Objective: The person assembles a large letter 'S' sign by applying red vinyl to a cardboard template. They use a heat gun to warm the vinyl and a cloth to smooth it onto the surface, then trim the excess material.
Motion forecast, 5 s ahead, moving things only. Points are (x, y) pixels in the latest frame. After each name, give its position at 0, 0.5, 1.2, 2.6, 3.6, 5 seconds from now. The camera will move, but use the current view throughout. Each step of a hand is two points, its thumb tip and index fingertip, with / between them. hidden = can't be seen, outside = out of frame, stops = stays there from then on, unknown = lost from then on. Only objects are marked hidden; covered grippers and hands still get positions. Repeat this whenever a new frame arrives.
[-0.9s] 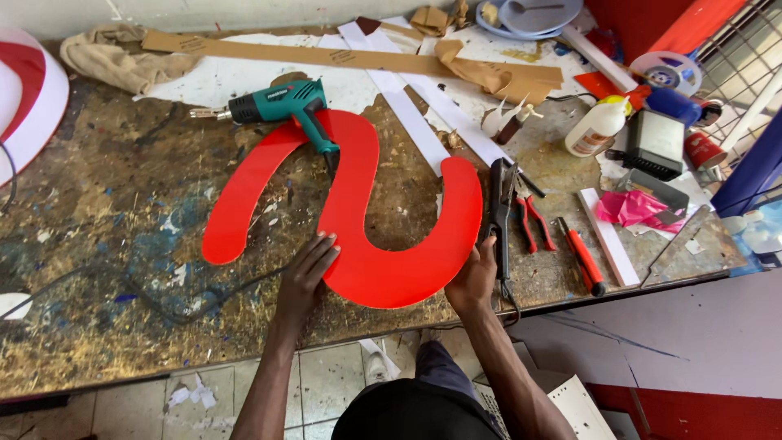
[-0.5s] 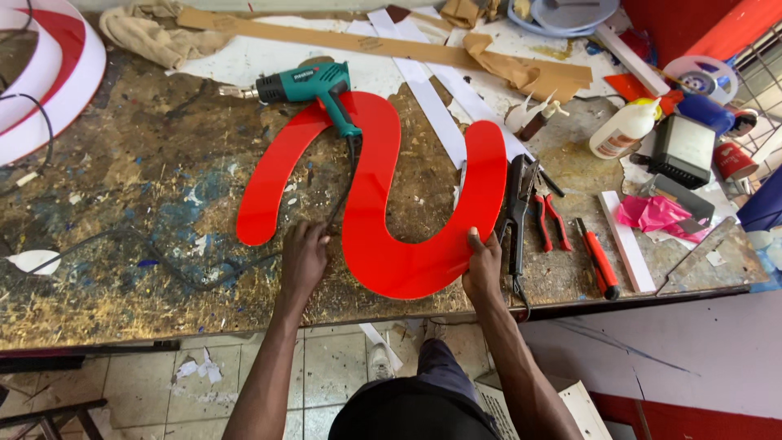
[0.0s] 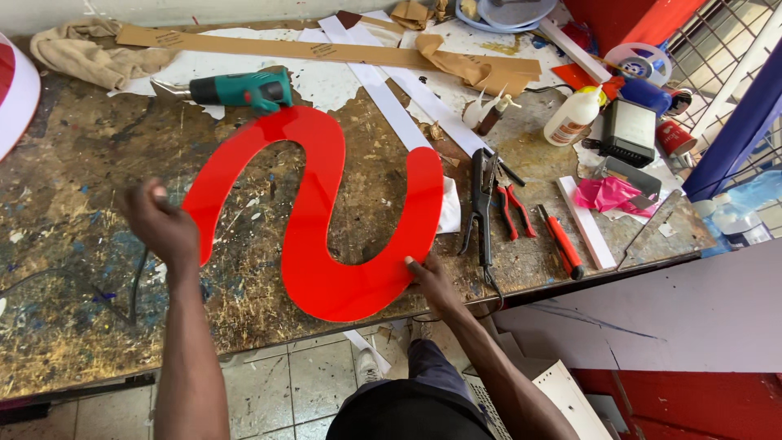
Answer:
red letter S cutout: (314, 202) (293, 191) (292, 193) (287, 173) stops
teal heat gun: (248, 89) (197, 99) (187, 97) stops
long brown paper-backed strips: (332, 53) (332, 53) (332, 53) (332, 53) (332, 53) (344, 65)
crumpled brown paper: (464, 65) (464, 65) (464, 65) (464, 65) (468, 48) (446, 86)
left hand: (154, 203)/(162, 187) (88, 252)/(92, 235) (329, 261)/(313, 245) (328, 240)/(299, 217) (462, 55)/(426, 38) (468, 58)/(450, 35)
right hand: (408, 263)/(400, 262) (387, 252)/(407, 219) (389, 252)/(411, 227) (385, 229)/(378, 227) (507, 61)/(508, 54) (477, 81)/(480, 62)

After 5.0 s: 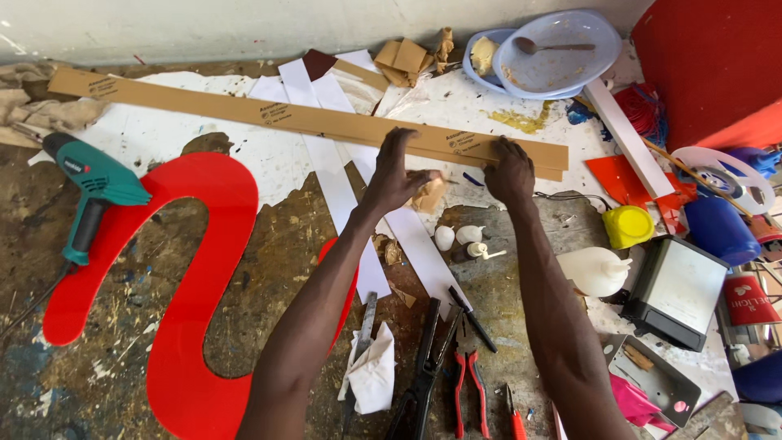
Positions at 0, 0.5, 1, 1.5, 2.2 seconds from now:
long brown paper-backed strips: (312, 121) (307, 113) (284, 120) stops
flat metal file: (360, 352) (360, 352) (366, 334) (359, 354) (362, 390)
crumpled white cloth: (373, 372) (373, 372) (373, 372) (373, 372) (309, 383)
left hand: (444, 169)/(426, 131) (274, 331)/(271, 317) (266, 384)/(262, 360) (266, 425)/(254, 378) (263, 431)/(255, 376)
right hand: (478, 164)/(487, 136) (485, 154)/(495, 132) (350, 368)/(355, 349) (357, 402)/(370, 368) (342, 401)/(336, 397)

